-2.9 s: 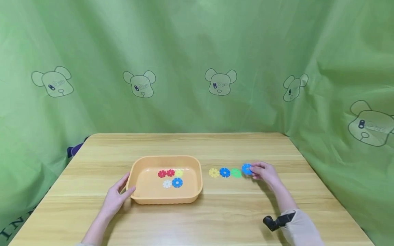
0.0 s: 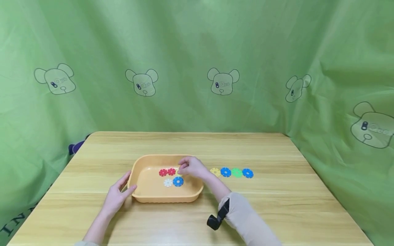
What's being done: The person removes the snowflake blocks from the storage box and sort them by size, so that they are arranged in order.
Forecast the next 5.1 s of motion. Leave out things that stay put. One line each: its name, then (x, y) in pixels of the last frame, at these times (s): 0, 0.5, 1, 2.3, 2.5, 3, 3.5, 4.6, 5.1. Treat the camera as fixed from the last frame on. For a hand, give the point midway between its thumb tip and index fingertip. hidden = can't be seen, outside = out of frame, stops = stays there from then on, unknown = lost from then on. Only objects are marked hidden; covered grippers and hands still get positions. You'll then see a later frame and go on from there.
blue snowflake block: (178, 182) (178, 182) (177, 183) (180, 172) (184, 168) (202, 160) (225, 160) (260, 171) (259, 173)
right hand: (188, 167) (187, 176) (186, 181) (190, 169) (194, 164) (213, 157) (236, 157) (270, 168) (270, 170)

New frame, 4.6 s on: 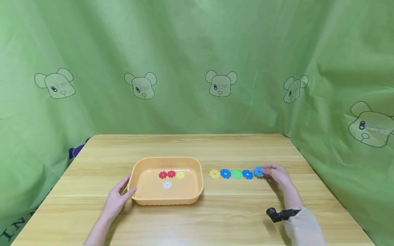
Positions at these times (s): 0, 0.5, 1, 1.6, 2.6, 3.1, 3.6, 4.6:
right hand: (269, 169) (269, 171) (270, 171) (255, 161) (198, 163) (181, 172) (178, 181) (181, 180)

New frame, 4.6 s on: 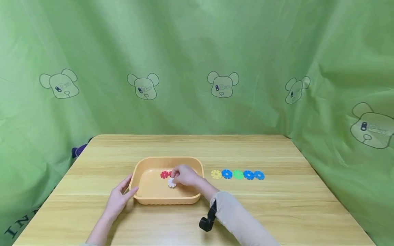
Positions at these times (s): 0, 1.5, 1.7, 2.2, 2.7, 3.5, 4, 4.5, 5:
small white snowflake block: (172, 182) (236, 168) (248, 168) (269, 171) (270, 174) stops
right hand: (183, 180) (247, 166) (259, 166) (278, 170) (280, 173) (281, 175) (281, 174) (277, 168) (255, 156)

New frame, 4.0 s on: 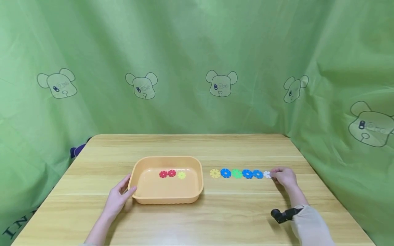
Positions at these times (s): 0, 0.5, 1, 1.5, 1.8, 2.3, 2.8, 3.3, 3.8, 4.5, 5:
small pale yellow snowflake block: (182, 175) (182, 175) (182, 175) (182, 175) (182, 175) (182, 175) (182, 175) (181, 177) (180, 176) (177, 173) (182, 166)
right hand: (280, 173) (276, 167) (254, 155) (224, 154) (207, 158) (191, 165) (189, 171) (191, 177) (191, 176) (187, 171) (193, 164)

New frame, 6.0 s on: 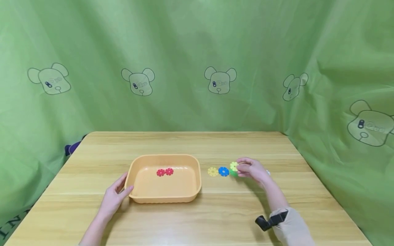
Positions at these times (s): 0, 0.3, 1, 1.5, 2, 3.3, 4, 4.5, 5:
small pale yellow snowflake block: (235, 167) (250, 170) (276, 171) (275, 173) (274, 174) hidden (275, 174) stops
right hand: (245, 164) (260, 167) (284, 169) (286, 171) (286, 171) (247, 149) (204, 151) (184, 160) (179, 166)

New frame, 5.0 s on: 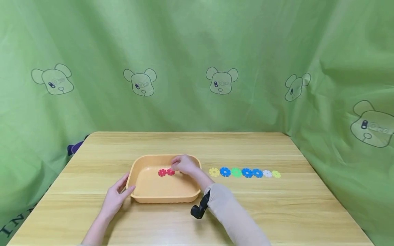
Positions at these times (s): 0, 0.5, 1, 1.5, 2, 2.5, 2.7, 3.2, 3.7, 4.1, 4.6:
small red snowflake block: (171, 172) (171, 174) (171, 177) (173, 177) (173, 178) (178, 170) (183, 169) (208, 167) (235, 173) (259, 177) (279, 174)
right hand: (181, 166) (180, 172) (180, 177) (182, 177) (182, 175) (188, 168) (193, 167) (218, 165) (246, 171) (268, 174) (289, 172)

